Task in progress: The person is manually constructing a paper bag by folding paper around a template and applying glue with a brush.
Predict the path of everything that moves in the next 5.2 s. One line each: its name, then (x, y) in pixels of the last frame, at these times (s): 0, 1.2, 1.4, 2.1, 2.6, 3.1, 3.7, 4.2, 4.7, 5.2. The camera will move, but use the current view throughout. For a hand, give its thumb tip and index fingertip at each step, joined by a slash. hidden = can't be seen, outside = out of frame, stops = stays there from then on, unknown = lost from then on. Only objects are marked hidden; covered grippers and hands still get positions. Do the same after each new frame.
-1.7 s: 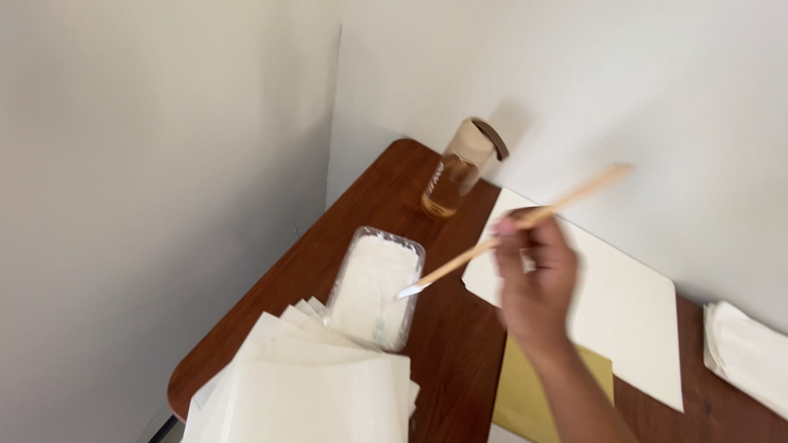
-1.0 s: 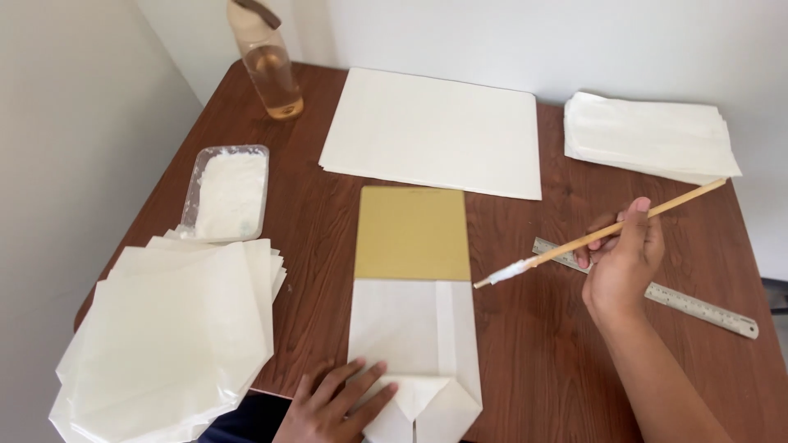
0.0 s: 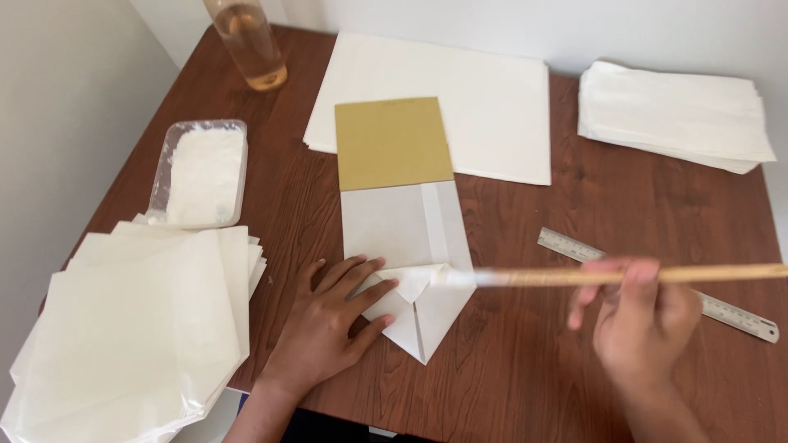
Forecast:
wooden glue brush: (616, 277) (508, 379) (553, 356) (490, 401) (577, 329) (540, 382) (575, 364) (554, 385) (595, 361) (586, 293)
white folded paper bag: (408, 261) (390, 247) (391, 247) (399, 248) (403, 248) (404, 248) (407, 251) (410, 254) (412, 270) (405, 257)
yellow-brown cardboard template: (393, 144) (373, 133) (373, 133) (384, 132) (387, 132) (390, 132) (393, 133) (400, 136) (401, 149) (388, 139)
left hand: (389, 316)/(394, 286) (380, 307)/(389, 272) (380, 307)/(389, 272) (383, 307)/(392, 272) (384, 307)/(395, 271) (377, 302)/(396, 269) (377, 303)/(396, 270) (387, 309)/(398, 271) (383, 317)/(402, 283) (377, 310)/(397, 277)
right hand: (644, 267)/(588, 270) (503, 355)/(501, 374) (562, 348)/(528, 353) (487, 392)/(502, 411) (572, 328)/(553, 314) (562, 384)/(537, 389) (578, 363)/(527, 362) (553, 388)/(519, 364) (578, 364)/(534, 344) (564, 289)/(530, 315)

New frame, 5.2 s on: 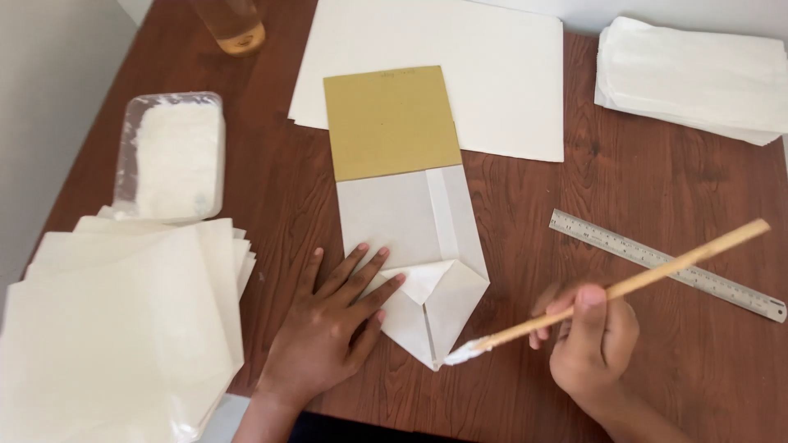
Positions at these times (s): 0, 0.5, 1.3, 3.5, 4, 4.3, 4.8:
wooden glue brush: (609, 293) (528, 405) (533, 395) (140, 121) stops
white folded paper bag: (412, 258) (409, 251) (411, 250) (407, 289) (407, 335) (406, 365) (412, 355)
yellow-brown cardboard template: (392, 123) (396, 115) (395, 114) (326, 182) (388, 206) (398, 221) (414, 197)
left hand: (380, 312)/(402, 276) (378, 307)/(400, 274) (377, 314)/(401, 273) (379, 352)/(399, 332) outside/(378, 408) (349, 440)/(368, 433) (361, 442)/(368, 435)
right hand: (590, 294)/(548, 317) (529, 398)/(545, 411) (533, 387)/(539, 395) (283, 229)/(283, 199) (453, 430)/(469, 369) (446, 440)/(440, 430) (442, 435)/(445, 430)

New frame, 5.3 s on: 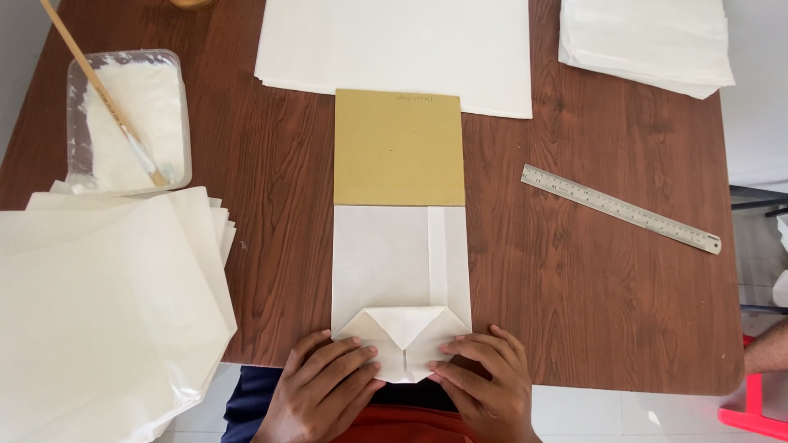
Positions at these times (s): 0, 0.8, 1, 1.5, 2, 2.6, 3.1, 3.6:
left hand: (384, 378)/(374, 377) (387, 350)/(378, 357) (383, 347)/(376, 355) (385, 328)/(374, 341) (388, 330)/(370, 339) (402, 317)/(370, 324) (388, 336)/(379, 306) (391, 376)/(380, 360)
right hand: (433, 369)/(436, 367) (417, 350)/(425, 352) (410, 341)/(418, 343) (402, 335)/(413, 336) (419, 350)/(445, 335) (428, 356)/(452, 324) (397, 336)/(426, 290) (421, 369)/(430, 354)

